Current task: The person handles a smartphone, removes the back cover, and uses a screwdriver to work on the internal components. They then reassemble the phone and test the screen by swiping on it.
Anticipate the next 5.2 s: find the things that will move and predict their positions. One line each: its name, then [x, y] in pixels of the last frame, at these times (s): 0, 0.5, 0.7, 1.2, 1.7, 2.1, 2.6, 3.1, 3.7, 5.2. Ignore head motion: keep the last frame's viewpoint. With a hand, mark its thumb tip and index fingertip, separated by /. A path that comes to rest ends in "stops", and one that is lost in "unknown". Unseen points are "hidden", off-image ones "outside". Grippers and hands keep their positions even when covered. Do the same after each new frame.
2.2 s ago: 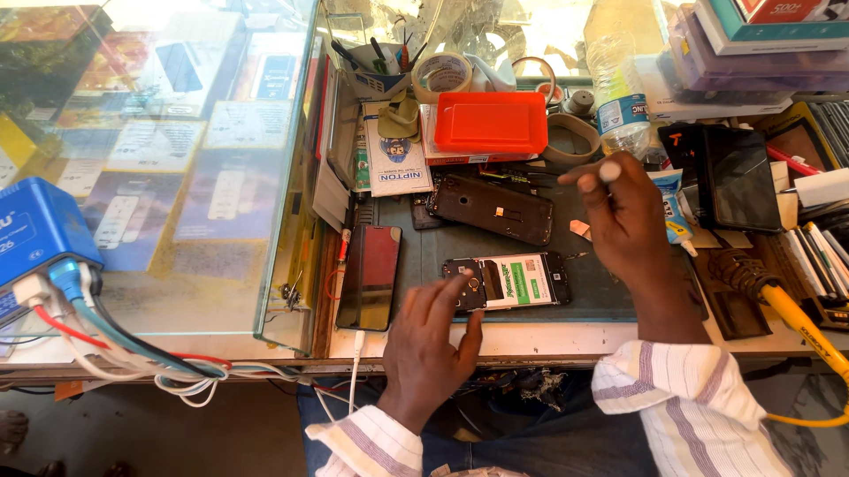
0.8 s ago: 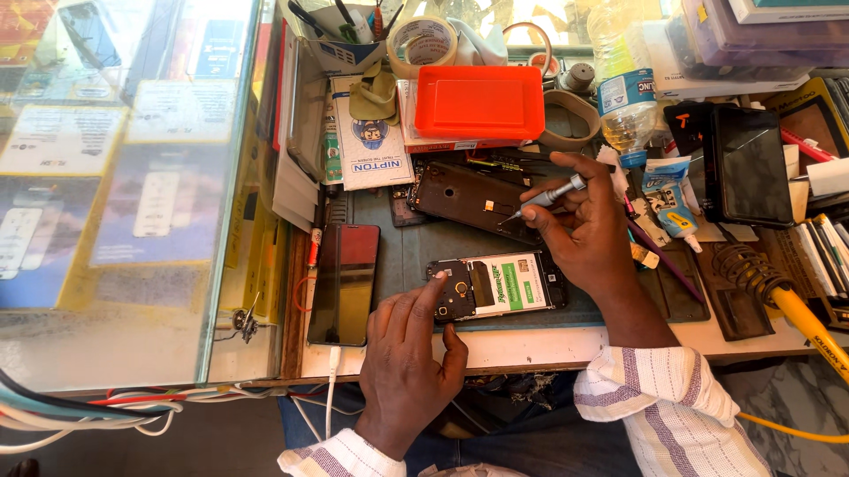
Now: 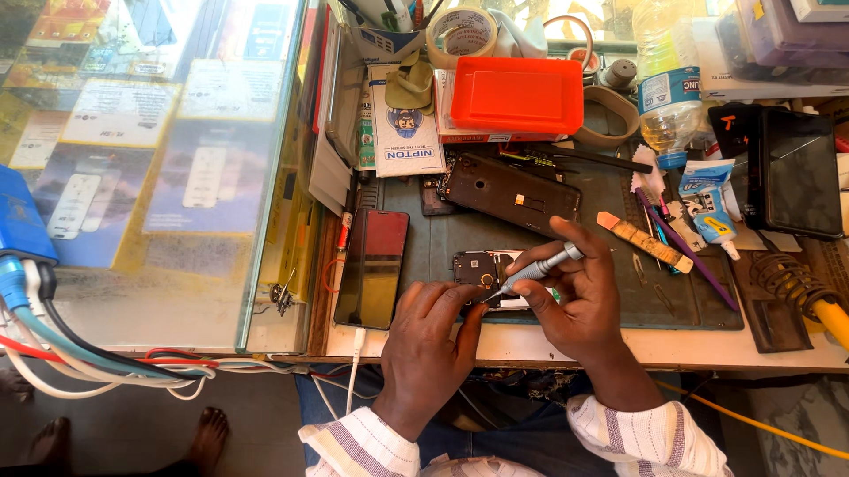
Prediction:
opened smartphone with green-and-white battery: [511, 278] [509, 279] [508, 280] [508, 279] [506, 277] [503, 283] [480, 283] [477, 285] [480, 285] [513, 283]
gray precision screwdriver: [535, 270] [532, 274] [530, 275] [530, 277] [526, 282] [532, 253] [480, 234] [471, 235] [469, 233] [571, 177]
left hand: [477, 309]/[475, 287] [475, 308]/[477, 294] [474, 308]/[477, 291] [474, 307]/[477, 288] [475, 311]/[476, 289] [471, 326]/[442, 299] [483, 325]/[457, 310] [478, 320]/[459, 307] [475, 318]/[460, 306] [481, 318]/[466, 308]
right hand: [520, 286]/[558, 221] [516, 291]/[548, 227] [516, 295]/[547, 230] [516, 298]/[546, 232] [510, 301]/[541, 240] [512, 272]/[542, 211] [468, 250]/[472, 194] [457, 255]/[455, 201] [456, 253]/[448, 203] [559, 175]/[594, 130]

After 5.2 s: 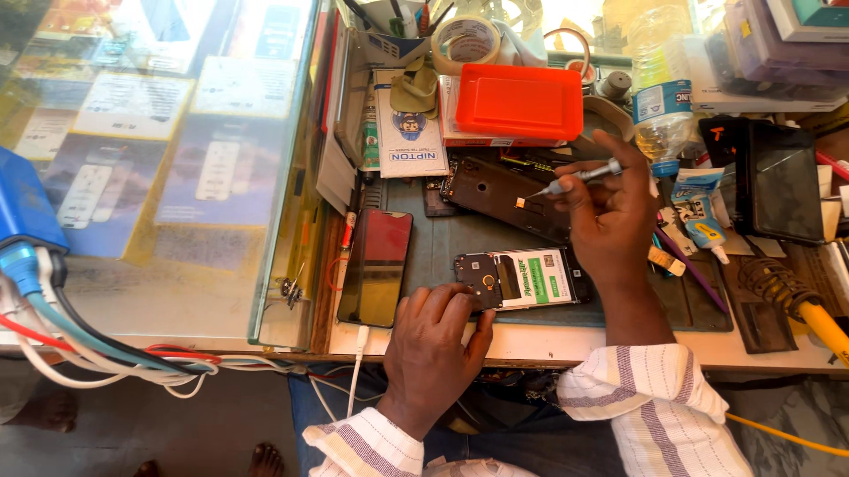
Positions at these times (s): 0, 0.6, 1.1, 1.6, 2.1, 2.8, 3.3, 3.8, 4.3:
opened smartphone with green-and-white battery: [520, 280] [520, 280] [516, 280] [507, 287] [505, 288] [507, 284] [512, 288] [508, 287] [512, 278]
gray precision screwdriver: [577, 179] [570, 192] [540, 226] [507, 253] [505, 253] [507, 256] [505, 256] [504, 258] [488, 268]
left hand: [488, 314]/[474, 304] [488, 314]/[474, 300] [475, 306]/[463, 275] [472, 307]/[466, 290] [465, 301]/[464, 289] [459, 296]/[459, 288] [461, 293]/[460, 289] [462, 294]/[466, 283] [422, 312]/[415, 272]
right hand: [566, 177]/[600, 134] [558, 187]/[582, 142] [533, 229]/[554, 174] [496, 265]/[505, 211] [497, 271]/[504, 214] [508, 273]/[513, 214] [500, 273]/[505, 217] [498, 276]/[501, 220] [477, 288]/[469, 239]

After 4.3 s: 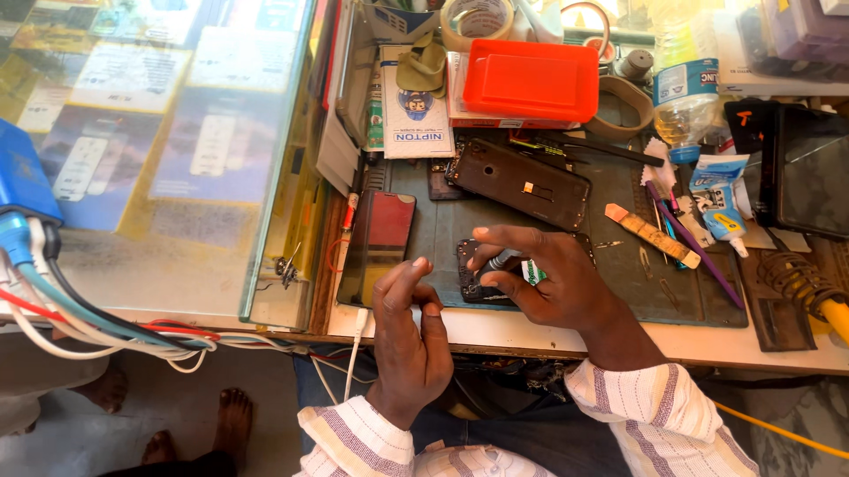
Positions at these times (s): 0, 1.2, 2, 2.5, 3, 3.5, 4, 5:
opened smartphone with green-and-white battery: [521, 270] [506, 279] [512, 275] [515, 274] [520, 272] [522, 273] [522, 273] [532, 271]
gray precision screwdriver: [497, 260] [480, 273] [485, 273] [491, 267] [492, 271] [494, 272] [493, 272] [579, 187]
left hand: [427, 302]/[420, 261] [432, 300]/[408, 233] [443, 301]/[416, 232] [444, 297]/[418, 232] [443, 299]/[423, 231] [443, 299]/[426, 230] [447, 297]/[425, 230] [470, 296]/[458, 234]
right hand: [485, 280]/[478, 229] [475, 302]/[465, 248] [470, 302]/[471, 250] [474, 300]/[467, 247] [469, 301]/[467, 248] [476, 301]/[471, 256] [474, 302]/[471, 250] [563, 185]/[590, 166]

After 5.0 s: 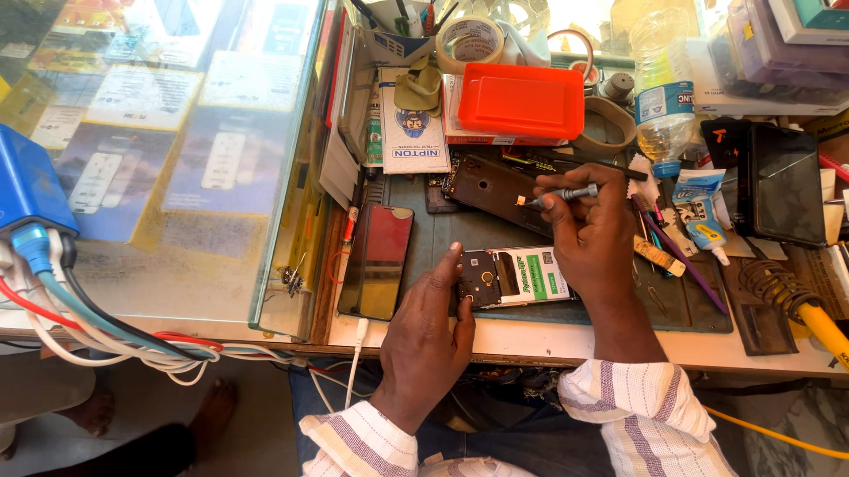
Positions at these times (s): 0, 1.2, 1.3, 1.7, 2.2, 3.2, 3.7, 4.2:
gray precision screwdriver: [562, 196] [548, 214] [550, 213] [554, 212] [552, 216] [522, 242] [519, 246] [518, 248]
left hand: [463, 302]/[450, 242] outside outside outside unknown
right hand: [548, 195]/[572, 177] [533, 213]/[560, 178] [536, 213]/[562, 178] [539, 212]/[567, 176] [537, 213]/[562, 177] [516, 244]/[530, 187] [513, 248]/[528, 190] [511, 260]/[521, 198]

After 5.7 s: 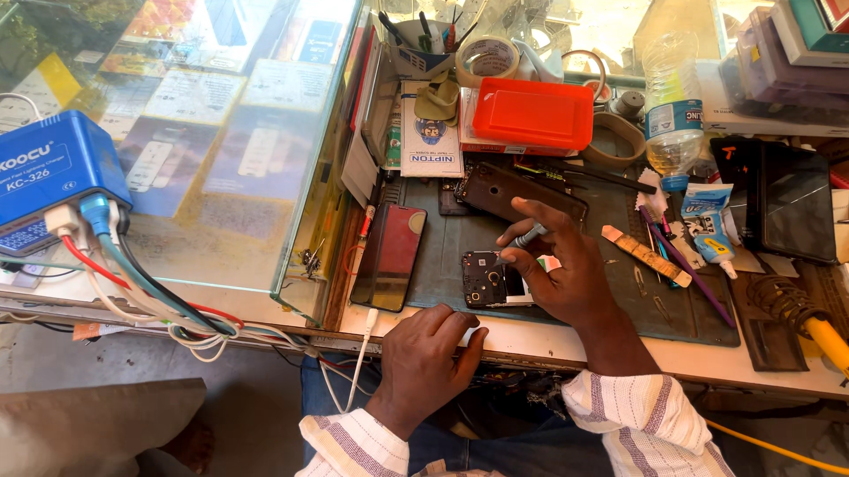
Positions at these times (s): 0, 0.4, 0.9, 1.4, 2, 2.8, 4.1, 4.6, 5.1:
opened smartphone with green-and-white battery: [511, 282] [503, 284] [513, 280] [512, 273] [524, 275] [520, 278] [527, 286] stops
gray precision screwdriver: [524, 240] [503, 250] [483, 261] [482, 263] [478, 267] [499, 253] hidden hidden [616, 207]
small black SIM tray with gold SIM card: [536, 211] [536, 211] [536, 211] [536, 211] [536, 211] [536, 211] [539, 213] [536, 221] [617, 300]
left hand: [481, 330]/[470, 325] [479, 328]/[473, 314] [477, 328]/[473, 314] [476, 326]/[471, 315] [475, 324]/[470, 314] [475, 323]/[470, 312] [496, 330]/[468, 281] stops
right hand: [503, 254]/[518, 202] [487, 269]/[492, 220] [476, 283]/[467, 232] [474, 287]/[474, 231] [467, 290]/[466, 232] [490, 263]/[507, 207] [531, 216]/[539, 207] [535, 224]/[544, 217] [615, 301]/[621, 292]

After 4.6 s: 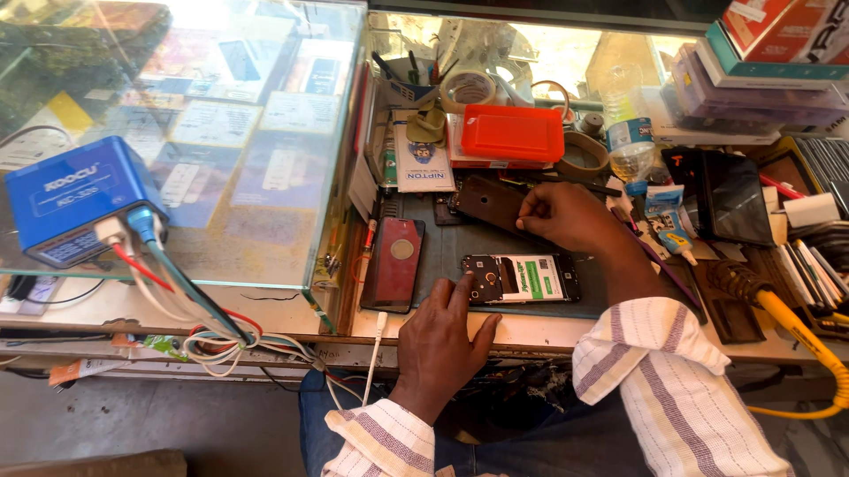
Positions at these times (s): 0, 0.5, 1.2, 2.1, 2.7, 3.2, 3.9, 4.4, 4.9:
opened smartphone with green-and-white battery: [521, 280] [521, 280] [527, 277] [515, 305] [474, 372] [464, 374] [434, 354] [447, 355] [472, 356]
black phone back cover: [501, 207] [501, 207] [501, 207] [501, 207] [515, 212] [531, 249] [506, 380] [512, 409] [539, 382]
small black SIM tray with gold SIM card: [523, 224] [599, 291] [607, 291] stops
left hand: [495, 317]/[466, 274] [496, 316]/[468, 274] [497, 312]/[463, 270] [503, 318]/[462, 257] [431, 354]/[485, 324] [447, 361]/[463, 326] [456, 359]/[451, 325] [470, 361]/[475, 322] [457, 335]/[492, 320]
right hand: [521, 227]/[528, 221] [596, 292]/[601, 285] [573, 312]/[573, 250] [544, 369]/[555, 304] [540, 260]/[568, 192] [553, 306]/[596, 223] [532, 463]/[564, 359] [592, 405]/[529, 404] [615, 396]/[541, 393]

